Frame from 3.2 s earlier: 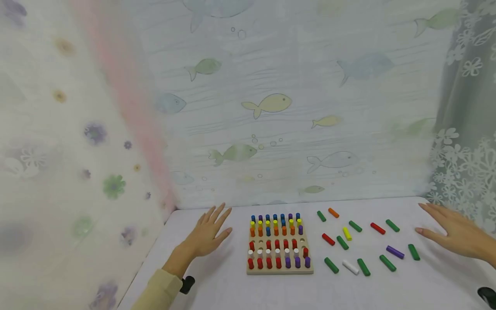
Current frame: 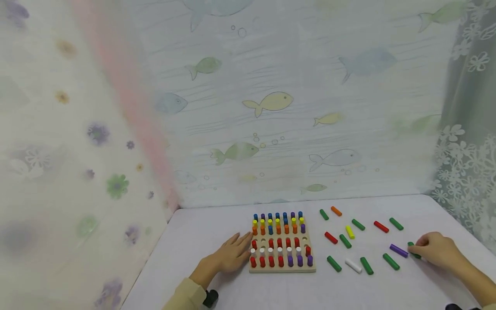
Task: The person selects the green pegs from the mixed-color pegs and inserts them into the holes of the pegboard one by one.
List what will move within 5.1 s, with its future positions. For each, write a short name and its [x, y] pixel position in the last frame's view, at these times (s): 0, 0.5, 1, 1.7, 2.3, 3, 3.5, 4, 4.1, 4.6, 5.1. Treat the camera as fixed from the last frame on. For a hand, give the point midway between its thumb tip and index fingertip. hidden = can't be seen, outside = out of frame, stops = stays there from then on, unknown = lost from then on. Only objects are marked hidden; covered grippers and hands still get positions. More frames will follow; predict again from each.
green wooden peg: hidden hidden hidden [401, 244] [389, 241] [373, 236] [362, 235] [351, 235] [348, 235] [335, 235] [322, 233]

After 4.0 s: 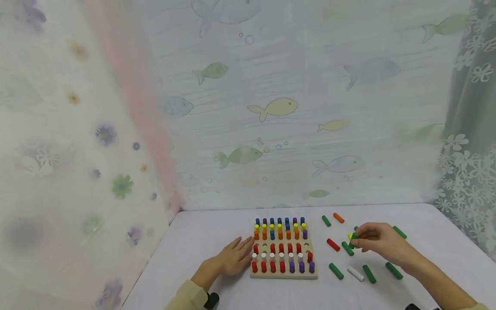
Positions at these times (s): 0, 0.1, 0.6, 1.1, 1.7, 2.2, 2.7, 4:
green wooden peg: [353, 241] [350, 241] [338, 241] [325, 238] [308, 240] [294, 241] [281, 240] [257, 239]
right hand: [350, 240] [347, 240] [334, 240] [321, 237] [304, 239] [291, 240] [277, 239] [253, 237]

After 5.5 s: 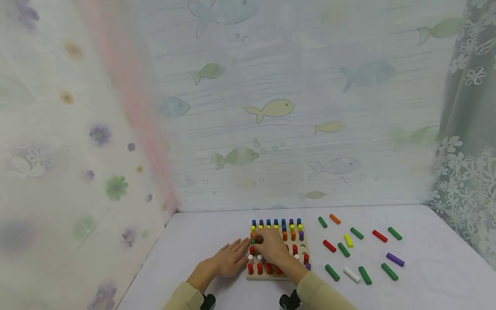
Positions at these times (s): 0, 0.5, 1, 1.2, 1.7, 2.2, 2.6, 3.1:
right hand: [249, 243] [249, 243] [257, 246] [261, 246] [273, 246] [292, 245] [310, 244] [335, 240]

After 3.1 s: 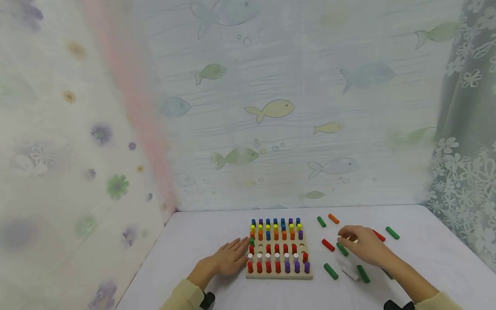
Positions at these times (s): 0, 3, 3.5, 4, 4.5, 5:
green wooden peg: [392, 232] [390, 231] [388, 231] [387, 228] [381, 231] [368, 231]
right hand: [334, 239] [388, 232] [387, 231] [385, 225] [378, 226] [366, 226]

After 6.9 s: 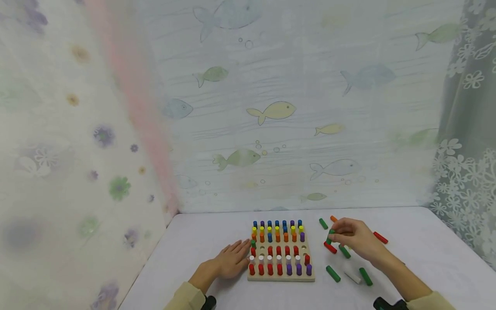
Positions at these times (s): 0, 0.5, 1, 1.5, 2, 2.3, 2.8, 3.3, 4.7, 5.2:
green wooden peg: [330, 237] [319, 240] [309, 242] [295, 242] [278, 241] [271, 239] [264, 238] [262, 241] stops
right hand: [327, 233] [316, 235] [305, 237] [291, 238] [274, 238] [268, 236] [260, 236] [259, 239] [257, 243] [261, 242]

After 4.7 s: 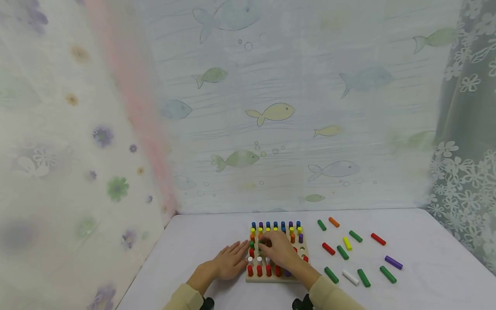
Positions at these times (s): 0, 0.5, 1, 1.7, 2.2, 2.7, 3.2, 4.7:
right hand: [255, 244] [260, 243] [271, 246] [298, 246] [321, 245] [343, 239] [355, 233] [349, 232]

